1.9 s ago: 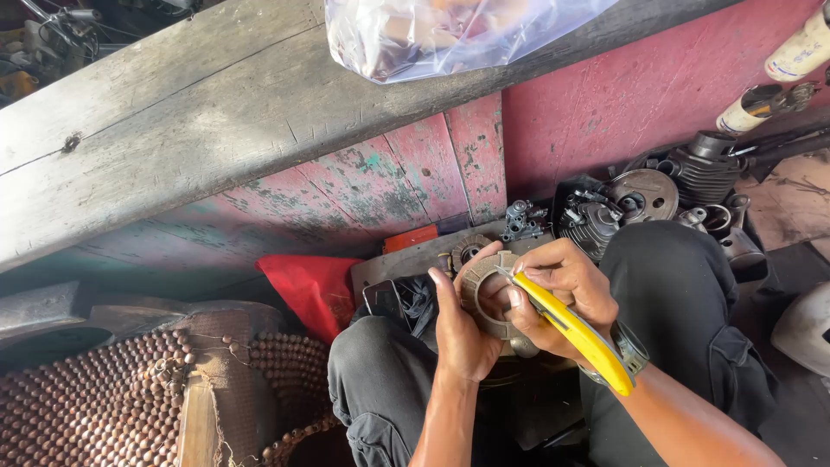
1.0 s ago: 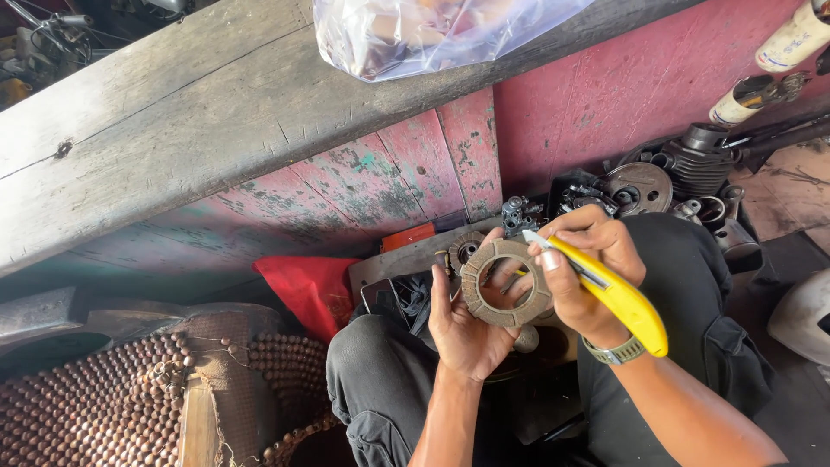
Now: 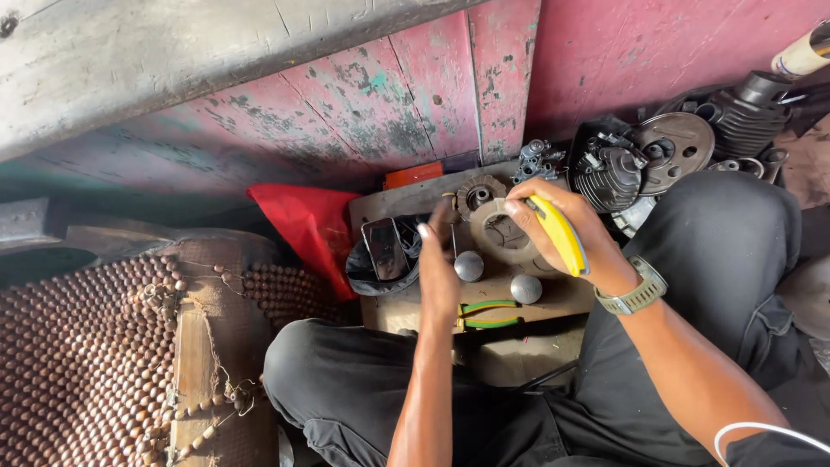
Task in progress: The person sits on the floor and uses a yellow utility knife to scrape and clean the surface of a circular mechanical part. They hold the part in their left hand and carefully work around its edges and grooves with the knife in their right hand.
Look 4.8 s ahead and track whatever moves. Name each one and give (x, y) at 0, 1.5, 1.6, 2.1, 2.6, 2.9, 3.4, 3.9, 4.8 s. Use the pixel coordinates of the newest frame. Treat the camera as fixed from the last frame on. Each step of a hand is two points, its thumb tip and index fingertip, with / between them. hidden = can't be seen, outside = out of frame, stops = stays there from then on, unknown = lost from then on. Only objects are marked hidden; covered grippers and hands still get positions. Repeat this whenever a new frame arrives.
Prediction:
yellow utility knife: (558, 232) (566, 244) (563, 248) (564, 255) (582, 249) (589, 253) (589, 266) (561, 296) (550, 303)
grooved brown clutch plate ring: (506, 231) (503, 242) (502, 245) (503, 250) (506, 254) (506, 253) (503, 261) (496, 270) (495, 263)
left hand: (424, 226)/(445, 196) (445, 237)/(503, 271) (447, 237)/(503, 273) (443, 239)/(498, 265) (451, 245)/(504, 229) (449, 242)/(507, 220) (450, 244)/(509, 210) (447, 250)/(497, 212) (448, 244)/(501, 201)
right hand: (514, 211)/(509, 204) (513, 206)/(510, 202) (513, 211)/(510, 207) (513, 219)/(511, 203) (538, 203)/(535, 184) (546, 207)/(545, 187) (537, 233)/(542, 206) (504, 269)/(510, 253) (501, 260)/(503, 257)

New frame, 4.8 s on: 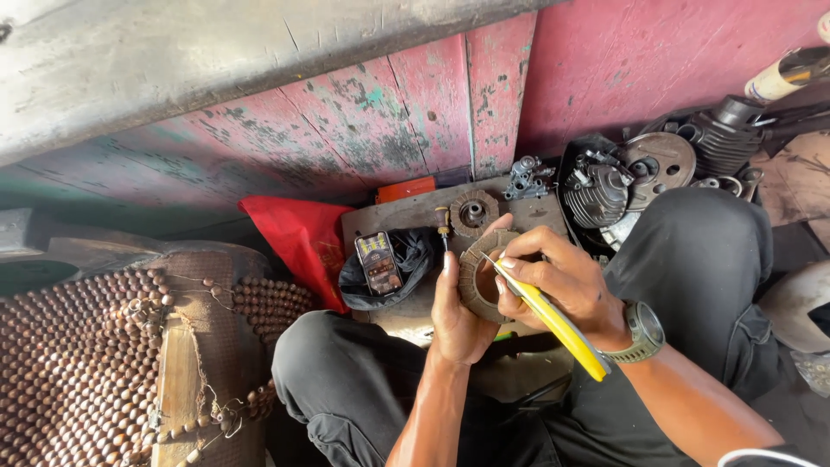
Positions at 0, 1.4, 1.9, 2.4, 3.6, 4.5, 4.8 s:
yellow utility knife: (551, 318) (580, 305) (580, 313) (578, 315) (569, 317) stops
grooved brown clutch plate ring: (493, 276) (506, 262) (512, 264) (514, 264) (510, 264) (506, 266) (508, 271)
left hand: (445, 257)/(498, 215) (456, 240)/(516, 195) (459, 240)/(519, 194) (464, 238)/(525, 196) (467, 239)/(526, 199) (464, 240)/(524, 202) (471, 246)/(533, 210)
right hand: (500, 273)/(503, 271) (530, 249)/(543, 232) (516, 273)/(529, 256) (519, 271)/(532, 259) (518, 263)/(533, 269) stops

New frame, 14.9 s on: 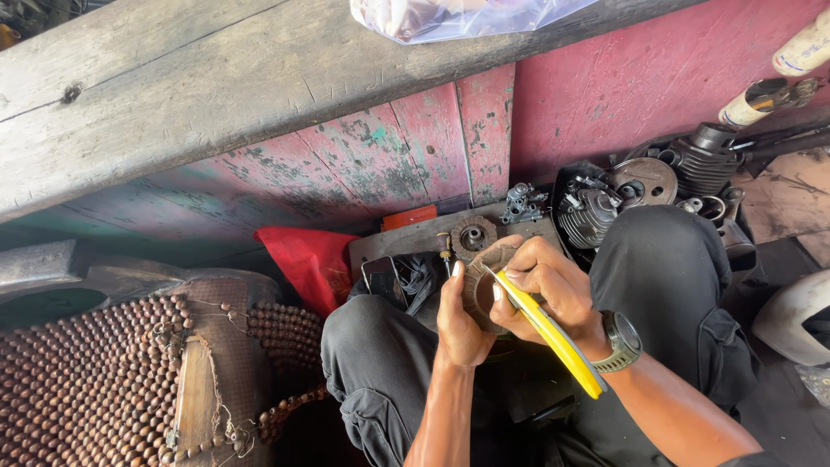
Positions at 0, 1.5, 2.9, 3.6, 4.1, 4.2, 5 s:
left hand: (455, 263)/(507, 239) (464, 259)/(519, 255) (456, 250)/(516, 262) (460, 261)/(517, 247) (451, 252)/(513, 262) (458, 255)/(518, 269) (467, 270)/(519, 251)

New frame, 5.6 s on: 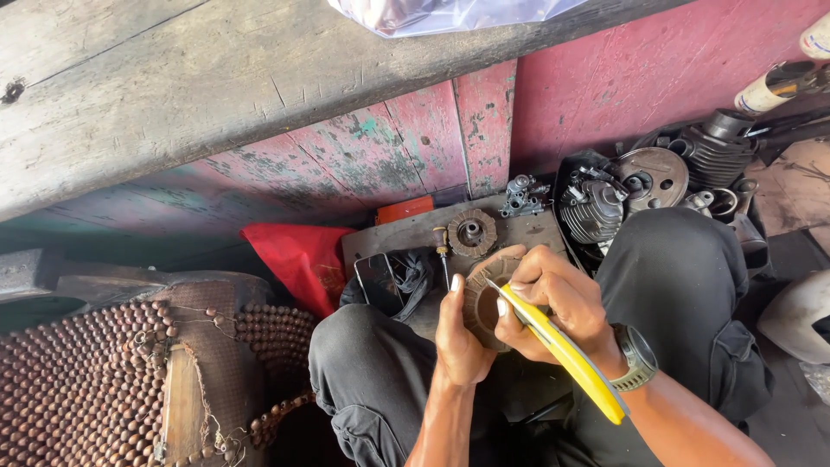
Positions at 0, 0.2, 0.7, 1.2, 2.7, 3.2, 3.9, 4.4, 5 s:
yellow utility knife: (563, 350) (562, 326) (591, 307) (579, 278) (572, 252) (561, 259) (576, 252) (611, 270) (547, 332)
grooved brown clutch plate ring: (497, 305) (503, 301) (503, 298) (514, 285) (524, 299) (522, 303) (524, 300) (518, 302) (484, 300)
left hand: (454, 280)/(507, 249) (459, 277)/(515, 250) (448, 269)/(511, 239) (460, 269)/(510, 246) (469, 282)/(477, 257) (499, 288)/(488, 266) (474, 275)/(531, 275) (458, 277)/(524, 255) (431, 285)/(482, 248)
right hand: (501, 296)/(521, 304) (498, 292)/(520, 285) (533, 273)/(554, 260) (534, 231)/(553, 228) (520, 226)/(534, 218) (511, 236)/(526, 225) (520, 226)/(534, 218) (553, 228)/(563, 224) (489, 306)/(499, 291)

